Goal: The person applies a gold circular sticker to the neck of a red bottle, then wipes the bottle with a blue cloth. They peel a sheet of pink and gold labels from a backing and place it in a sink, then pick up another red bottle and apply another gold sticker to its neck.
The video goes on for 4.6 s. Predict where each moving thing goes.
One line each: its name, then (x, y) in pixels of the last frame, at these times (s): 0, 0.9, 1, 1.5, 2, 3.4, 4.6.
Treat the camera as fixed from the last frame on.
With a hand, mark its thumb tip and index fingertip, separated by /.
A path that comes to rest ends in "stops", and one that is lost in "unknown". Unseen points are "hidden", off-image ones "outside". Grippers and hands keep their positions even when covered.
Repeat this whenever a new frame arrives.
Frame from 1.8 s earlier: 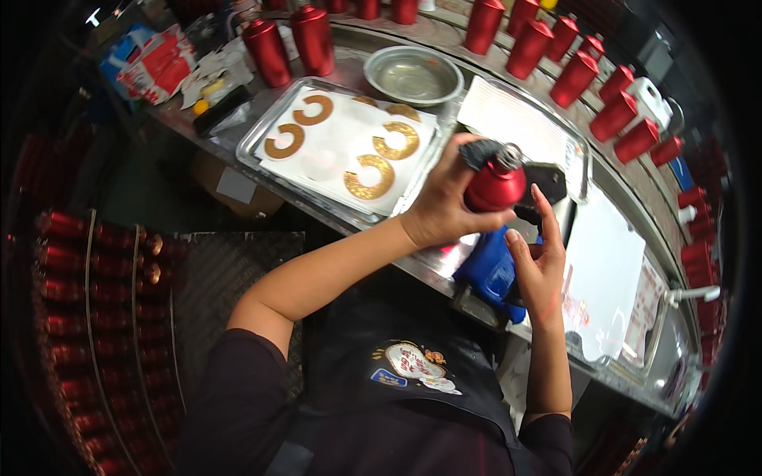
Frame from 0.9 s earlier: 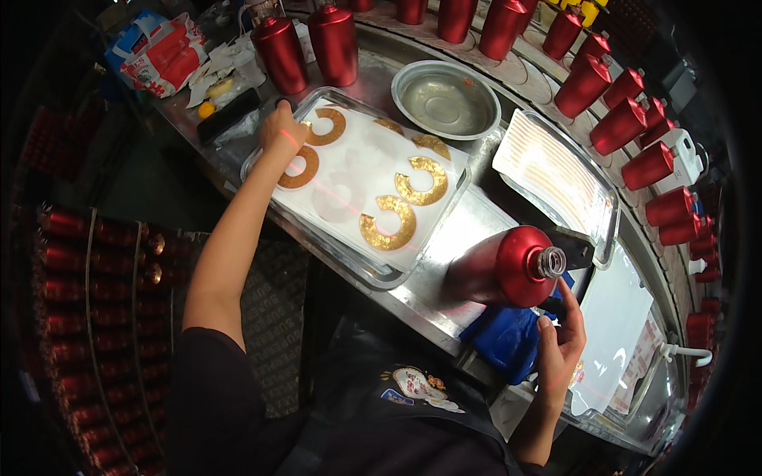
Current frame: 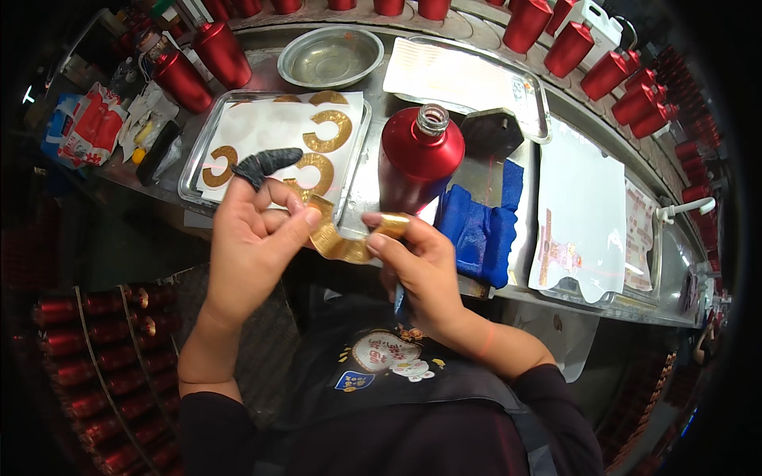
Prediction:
gold C-shaped sticker: (343, 238) (432, 157) (438, 160) (440, 164) (437, 162) (431, 158) (428, 149)
left hand: (311, 211)/(291, 157) (420, 155)/(407, 117) (415, 147)/(413, 115) (414, 154)/(415, 115) (410, 151)/(410, 113) (416, 149)/(404, 109) (428, 207)/(411, 166)
right hand: (374, 234)/(364, 214) (446, 163)/(447, 120) (444, 168)/(455, 117) (458, 165)/(459, 121) (462, 153)/(456, 119) (450, 160)/(448, 117) (439, 153)/(440, 112)

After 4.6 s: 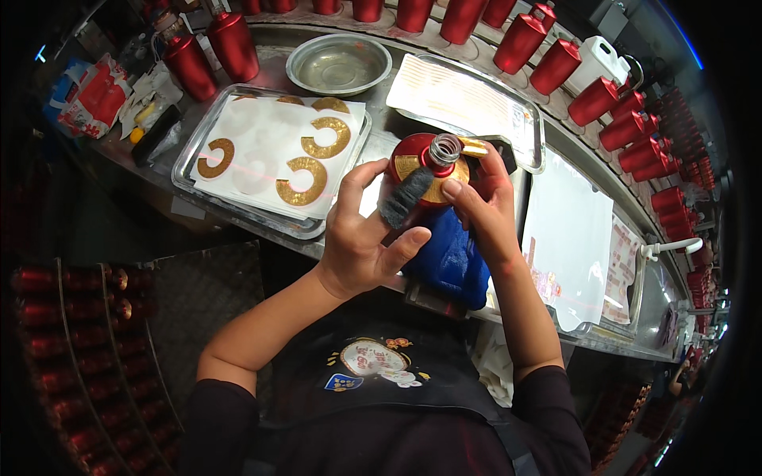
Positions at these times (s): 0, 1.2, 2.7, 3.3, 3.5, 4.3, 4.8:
red metallic bottle: (420, 173) (415, 195) (416, 189) (416, 198) stops
gold C-shaped sticker: (437, 178) (418, 193) (426, 185) (423, 194) (419, 196) stops
left hand: (429, 234)/(416, 192) (424, 246)/(413, 155) (405, 228)/(394, 179) (431, 241)/(414, 187) (429, 229)/(415, 153) (421, 209)/(419, 158) (420, 221)/(416, 156)
right hand: (445, 183)/(450, 141) (449, 181)/(451, 146) (434, 204)/(449, 160) (453, 194)/(449, 155) (449, 191)/(450, 154) (441, 199)/(435, 169) (493, 173)/(473, 170)

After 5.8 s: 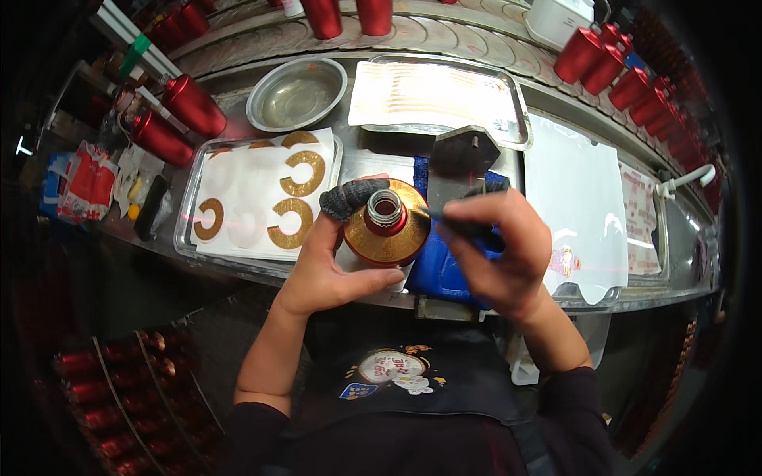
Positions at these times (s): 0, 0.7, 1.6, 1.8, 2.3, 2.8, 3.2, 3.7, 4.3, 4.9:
red metallic bottle: (385, 228) (390, 219) (389, 227) (383, 231) (389, 234) (388, 229) (385, 229) (391, 222) (379, 225) (368, 225)
gold C-shaped sticker: (386, 231) (396, 216) (394, 223) (388, 225) (393, 230) (395, 221) (391, 222) (400, 213) (378, 228) (369, 227)
dark blue scraper: (464, 227) (415, 232) (404, 247) (402, 249) (377, 295) (394, 250) (400, 249) (387, 243) (441, 224) (405, 152)
left hand: (399, 280)/(379, 180) (417, 254)/(386, 182) (420, 259)/(386, 182) (412, 254)/(362, 184) (420, 257)/(373, 191) (417, 246)/(370, 188) (418, 257)/(373, 185) (413, 252)/(373, 190) (410, 260)/(371, 196) (370, 284)/(363, 176)
right hand: (445, 228)/(455, 211) (436, 248)/(421, 241) (421, 259)/(409, 256) (417, 260)/(407, 256) (416, 286)/(389, 286) (421, 265)/(397, 262) (425, 261)/(405, 256) (408, 265)/(389, 256) (422, 221)/(435, 200) (389, 157)/(391, 139)

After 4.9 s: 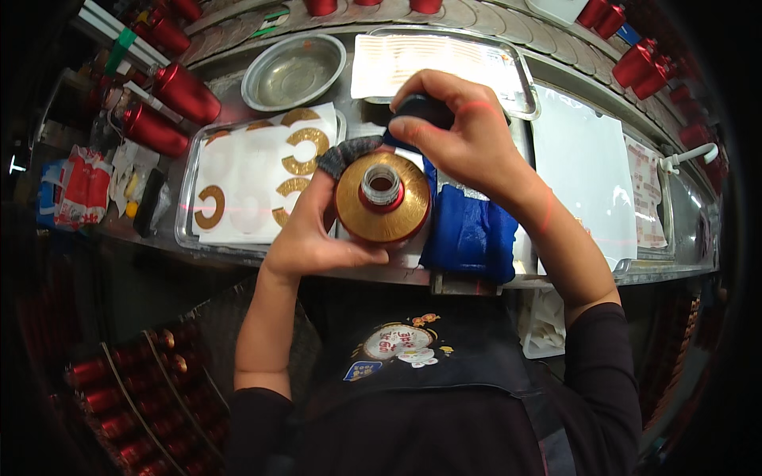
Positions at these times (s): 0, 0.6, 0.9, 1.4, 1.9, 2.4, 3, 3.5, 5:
red metallic bottle: (381, 200) (365, 204) (377, 209) (376, 201) (375, 212) (394, 205) (528, 244) (502, 218) (489, 216)
gold C-shaped sticker: (382, 202) (396, 205) (408, 212) (402, 206) (407, 188) (404, 175) hidden hidden hidden
dark blue scraper: (417, 121) (424, 137) (379, 132) (435, 117) (437, 215) (383, 273) (556, 274) hidden (557, 247)
left hand: (387, 262)/(372, 149) (413, 255)/(372, 156) (408, 271)/(385, 159) (403, 263)/(391, 162) (434, 233)/(378, 161) (427, 215)/(347, 169) (508, 188)/(450, 141) (472, 172)/(433, 150) (365, 82)/(343, 71)
right hand: (400, 127)/(401, 109) (398, 146)/(406, 125) (364, 153)/(366, 128) (416, 126)/(419, 108) (449, 230)/(442, 226) (410, 283)/(387, 289) (555, 244)/(544, 250) (469, 303)/(496, 244) (547, 191)/(548, 155)

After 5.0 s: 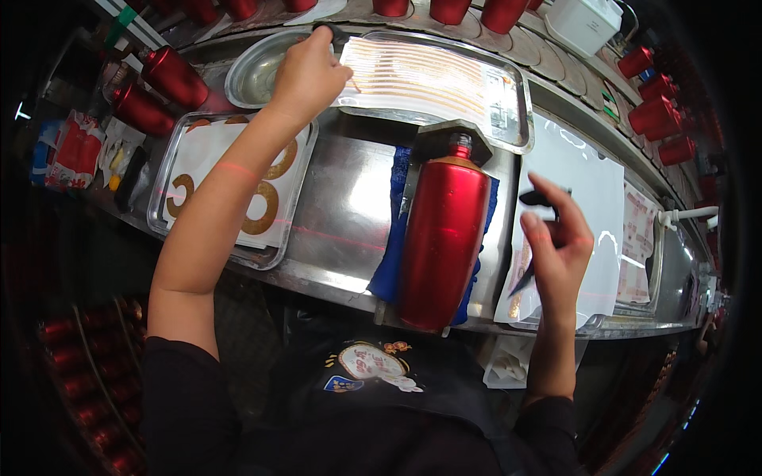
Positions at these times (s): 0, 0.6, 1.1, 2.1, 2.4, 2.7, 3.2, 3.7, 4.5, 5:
red metallic bottle: (443, 238) (443, 238) (443, 238) (443, 238) (443, 238) (443, 238) (443, 238) (443, 238) (461, 231) (457, 228)
dark blue scraper: (524, 280) (547, 335) (483, 358) (486, 355) (491, 353) (489, 354) (491, 352) (489, 345) (479, 341) (478, 335)
thin gold strip sticker: hidden (497, 254) (442, 296) (449, 289) (455, 287) (450, 286) (455, 289) (456, 284) (448, 280) (438, 278)
left hand: (347, 70)/(324, 57) (458, 243)/(451, 196) (408, 284)/(385, 259) (426, 276)/(416, 211) unknown
right hand: (525, 216)/(534, 177) (537, 260)/(534, 267) (475, 302)/(483, 305) (481, 297)/(487, 302) (489, 297)/(493, 301) (487, 297)/(491, 302) (490, 294)/(494, 299) (485, 291)/(490, 296) (473, 289)/(477, 294) (465, 284)/(469, 285)

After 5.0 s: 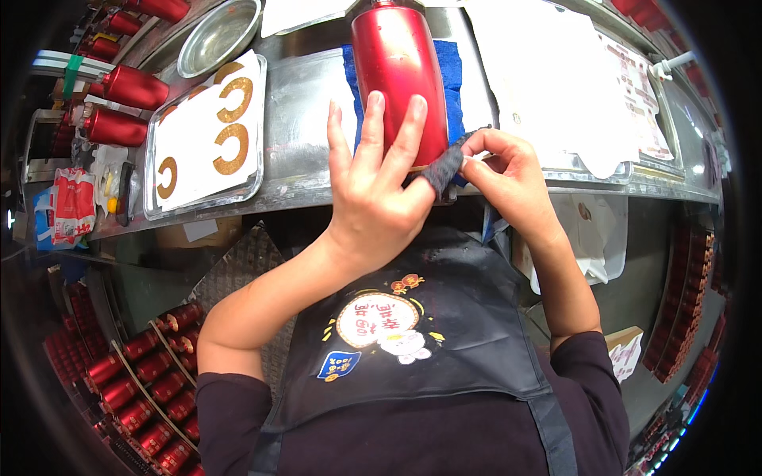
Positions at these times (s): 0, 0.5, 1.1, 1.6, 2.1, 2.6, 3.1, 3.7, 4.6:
dark blue scraper: (493, 224) (500, 238) (494, 224) (504, 242) (502, 228) (491, 229) (506, 231) (494, 227) (496, 227)
left hand: (421, 183)/(439, 152) (384, 207)/(374, 164) (418, 182)/(439, 156) (381, 206)/(368, 169) (381, 196)/(391, 167) (406, 177)/(396, 122) (384, 210)/(375, 175) (417, 172)/(412, 138) (390, 194)/(397, 166)
right hand: (455, 166)/(461, 168) (461, 172)/(473, 178) (456, 164)/(464, 167) (461, 178)/(473, 182) (460, 167)/(470, 173) (449, 170)/(459, 173) (466, 168)/(474, 174) (456, 168)/(461, 173) (460, 166)/(466, 174)

